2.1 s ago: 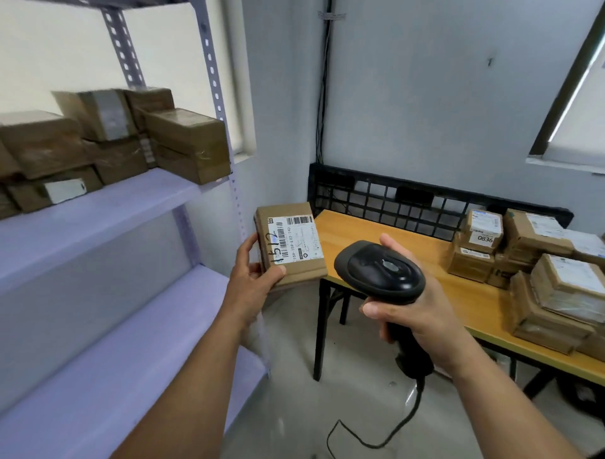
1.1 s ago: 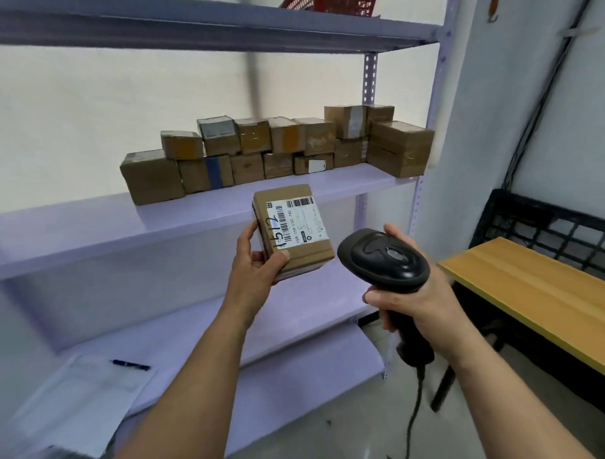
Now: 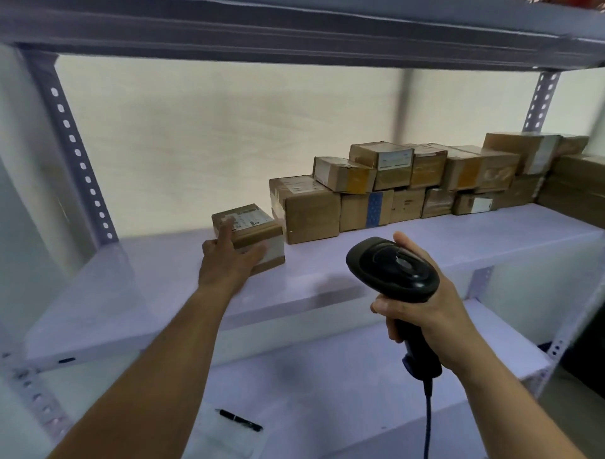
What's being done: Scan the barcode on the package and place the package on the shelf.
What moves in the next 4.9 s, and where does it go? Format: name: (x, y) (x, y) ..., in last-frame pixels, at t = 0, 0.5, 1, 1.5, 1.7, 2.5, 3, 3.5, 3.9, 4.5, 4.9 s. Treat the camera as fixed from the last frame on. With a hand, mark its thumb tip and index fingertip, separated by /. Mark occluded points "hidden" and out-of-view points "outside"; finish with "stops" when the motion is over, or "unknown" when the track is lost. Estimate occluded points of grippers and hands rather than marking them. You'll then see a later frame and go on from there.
black handheld barcode scanner: (397, 279) (392, 264) (455, 289) outside outside hidden hidden hidden hidden hidden hidden
small cardboard box marked 1517: (250, 238) (260, 219) (265, 224) stops
left hand: (258, 239)/(229, 215) (261, 230)/(238, 201) (338, 238)/(303, 205) outside/(557, 298) outside outside outside unknown
right hand: (372, 309)/(390, 235) (371, 294)/(385, 224) (436, 324)/(454, 245) outside outside unknown

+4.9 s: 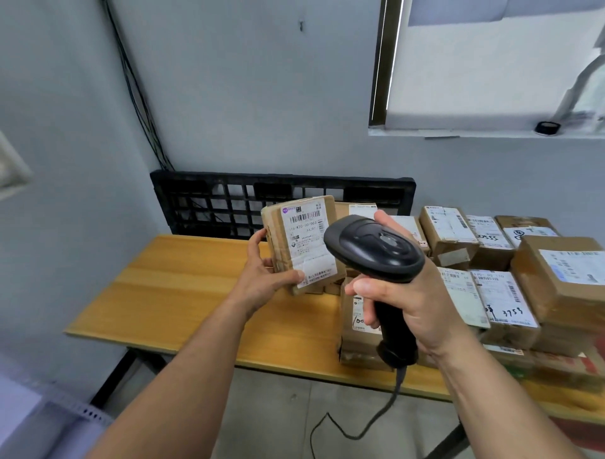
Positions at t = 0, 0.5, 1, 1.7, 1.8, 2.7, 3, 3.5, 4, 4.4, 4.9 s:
black handheld barcode scanner: (379, 259) (381, 268) (337, 287) outside outside hidden hidden hidden hidden hidden hidden
cardboard box with purple-dot label: (304, 243) (300, 244) (243, 274) outside outside hidden hidden hidden hidden hidden hidden
left hand: (301, 280)/(267, 230) (300, 280)/(263, 233) (247, 309)/(201, 277) outside outside unknown
right hand: (354, 291)/(374, 210) (358, 302)/(370, 221) (313, 328)/(325, 237) outside outside unknown

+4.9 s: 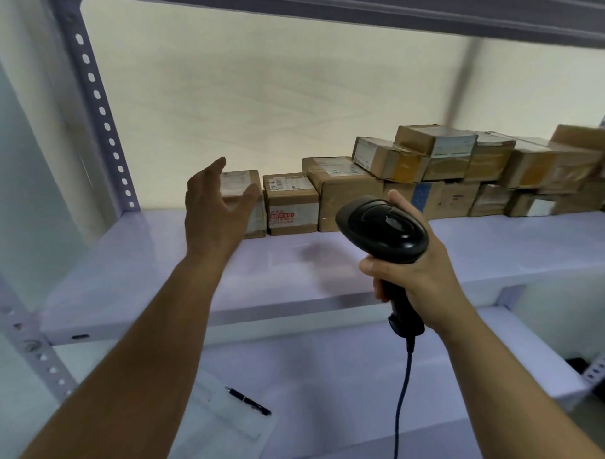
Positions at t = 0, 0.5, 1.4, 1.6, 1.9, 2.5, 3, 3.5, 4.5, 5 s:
black handheld barcode scanner: (387, 238) outside outside outside hidden hidden hidden hidden outside outside
left hand: (259, 187)/(228, 160) (488, 305)/(457, 263) outside outside outside outside outside outside outside outside
right hand: (364, 272)/(393, 195) (585, 376)/outside outside outside unknown

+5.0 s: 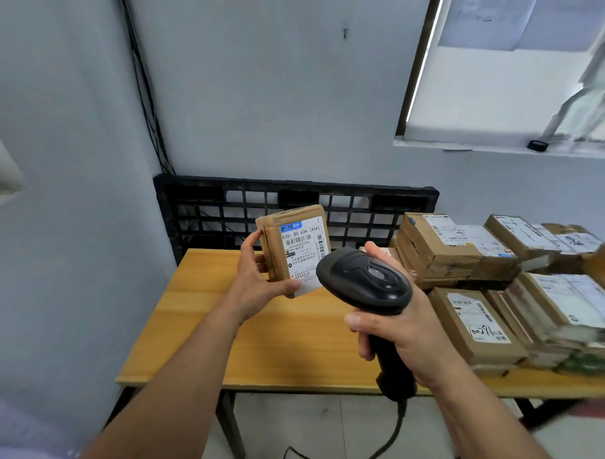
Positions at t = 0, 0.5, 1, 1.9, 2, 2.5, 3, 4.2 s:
black handheld barcode scanner: (371, 291) (431, 386) outside hidden hidden hidden hidden hidden
cardboard box with blue-logo label marked 0836: (296, 249) (284, 315) hidden hidden hidden hidden hidden hidden
left hand: (297, 287)/(260, 232) (294, 357)/(234, 294) outside unknown
right hand: (344, 328)/(363, 243) outside/(404, 306) unknown

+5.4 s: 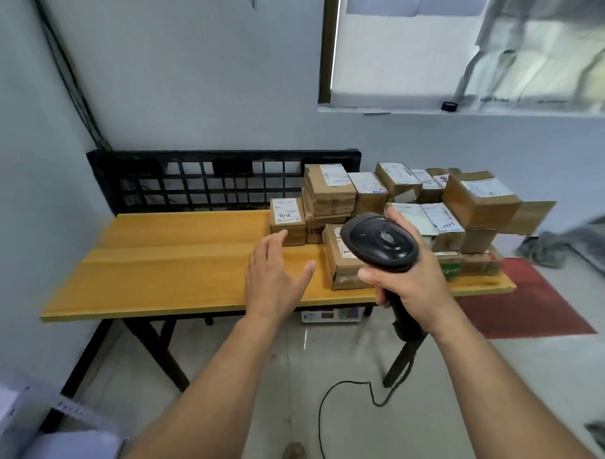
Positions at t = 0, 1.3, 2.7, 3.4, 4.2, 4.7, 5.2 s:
black handheld barcode scanner: (383, 251) (386, 261) (355, 251) outside hidden hidden hidden
cardboard box marked 100291: (342, 257) (349, 251) (247, 247) outside hidden hidden hidden
left hand: (313, 255)/(285, 224) (350, 276)/(316, 259) (261, 292)/(175, 253) outside unknown
right hand: (361, 273)/(388, 205) (378, 278)/(385, 238) (356, 304)/(324, 203) outside unknown

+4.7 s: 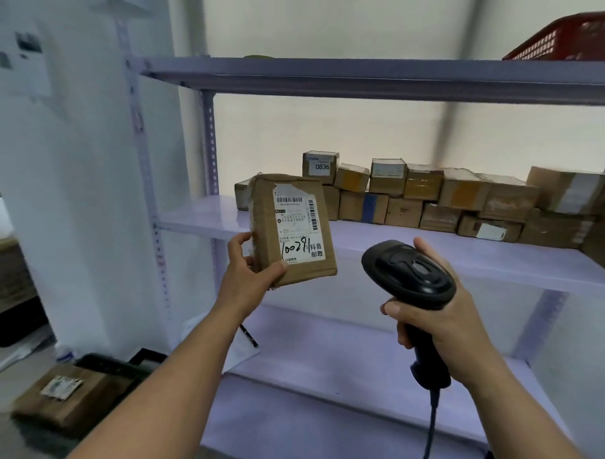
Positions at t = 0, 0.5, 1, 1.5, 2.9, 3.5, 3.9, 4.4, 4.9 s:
black handheld barcode scanner: (413, 284) (342, 214) (316, 194) (313, 198) outside hidden hidden hidden hidden
cardboard box marked 100291: (293, 229) (253, 159) (275, 153) (281, 168) hidden hidden hidden hidden hidden
left hand: (285, 261)/(254, 233) (246, 173)/(228, 160) (263, 149)/(260, 151) (269, 163)/(268, 152) outside outside unknown
right hand: (385, 316)/(410, 238) (320, 234)/(344, 180) (298, 210)/(324, 168) (300, 214)/(320, 173) outside unknown

